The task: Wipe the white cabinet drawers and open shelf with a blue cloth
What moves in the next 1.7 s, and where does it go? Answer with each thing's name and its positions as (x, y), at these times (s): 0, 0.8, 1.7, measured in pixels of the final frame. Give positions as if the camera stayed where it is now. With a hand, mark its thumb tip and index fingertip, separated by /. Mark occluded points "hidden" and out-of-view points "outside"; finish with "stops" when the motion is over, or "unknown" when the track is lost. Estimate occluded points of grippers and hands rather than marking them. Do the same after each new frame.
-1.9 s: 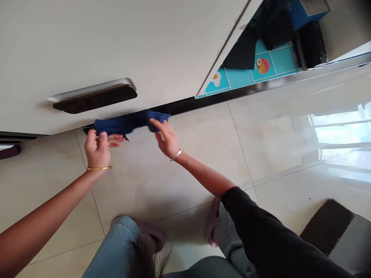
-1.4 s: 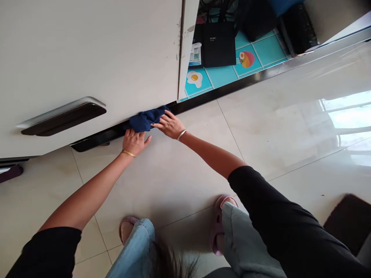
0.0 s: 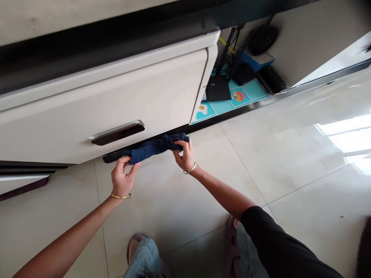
dark blue cloth: (157, 147) (192, 132) (197, 124)
left hand: (138, 163)/(131, 161) (200, 110)/(186, 118) (191, 122)/(186, 132)
right hand: (175, 147)/(173, 142) (206, 152)/(198, 151) (205, 133)/(205, 122)

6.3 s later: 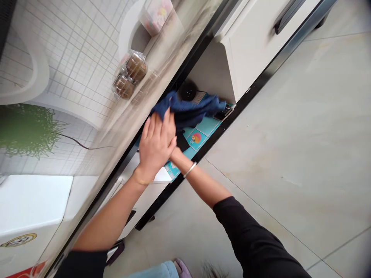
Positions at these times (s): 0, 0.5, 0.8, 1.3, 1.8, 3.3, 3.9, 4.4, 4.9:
dark blue cloth: (184, 109) (179, 102) (171, 113) (181, 103) (156, 147) (163, 132) (156, 142) (155, 145) (156, 131)
left hand: (175, 137)/(167, 111) (179, 134)/(167, 108) (178, 143)/(160, 117) (183, 140)/(164, 114) (139, 149)/(128, 152) (162, 153)/(155, 146) (161, 163)/(155, 156) (163, 159)/(155, 151) (159, 159)/(150, 150)

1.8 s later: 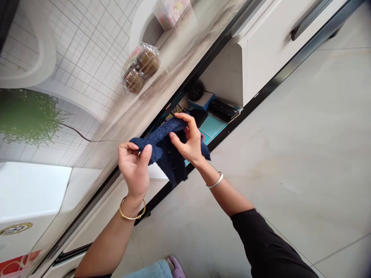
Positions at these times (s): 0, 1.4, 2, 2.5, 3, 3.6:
dark blue cloth: (165, 145) (171, 130) (164, 139) (162, 142) (164, 129) (160, 143)
left hand: (149, 145)/(137, 148) (171, 152)/(163, 144) (168, 161)/(162, 153) (169, 157)/(162, 149) (166, 157)/(157, 147) (162, 161)/(154, 152)
right hand: (172, 134)/(175, 115) (171, 121)/(171, 114) (163, 127)/(165, 126) (162, 127)/(165, 126) (166, 122)/(169, 123) (162, 129)/(166, 130)

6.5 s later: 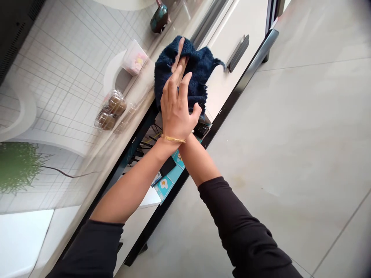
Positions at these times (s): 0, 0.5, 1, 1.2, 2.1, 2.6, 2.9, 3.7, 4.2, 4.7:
dark blue cloth: (188, 69) (137, 164) (132, 212) (129, 235) (152, 231) (134, 231) (108, 231) (123, 227) (84, 270) (90, 253)
left hand: (193, 108)/(194, 77) (161, 176)/(153, 159) (128, 244)/(121, 229) (134, 263)/(136, 225) (147, 246)/(149, 235) (126, 254)/(128, 248) unknown

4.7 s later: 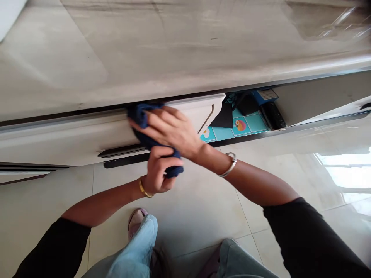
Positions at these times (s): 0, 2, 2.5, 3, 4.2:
dark blue cloth: (154, 134) (114, 159) (95, 143) (169, 126) (150, 123)
left hand: (176, 173)/(180, 165) (69, 180)/(65, 181) (83, 178)/(68, 173) (160, 151)/(157, 143) (143, 146)/(134, 141)
right hand: (152, 130)/(134, 127) (117, 177)/(97, 168) (95, 183)/(95, 182) unknown

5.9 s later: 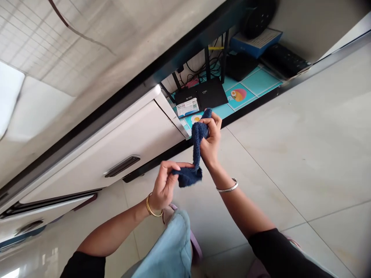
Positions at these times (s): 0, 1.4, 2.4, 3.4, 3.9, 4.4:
dark blue cloth: (197, 148) (176, 137) (177, 141) stops
left hand: (175, 174)/(178, 171) (168, 130)/(170, 148) (169, 131)/(170, 148) (168, 132)/(169, 149) stops
right hand: (198, 128)/(198, 126) (179, 135)/(182, 137) stops

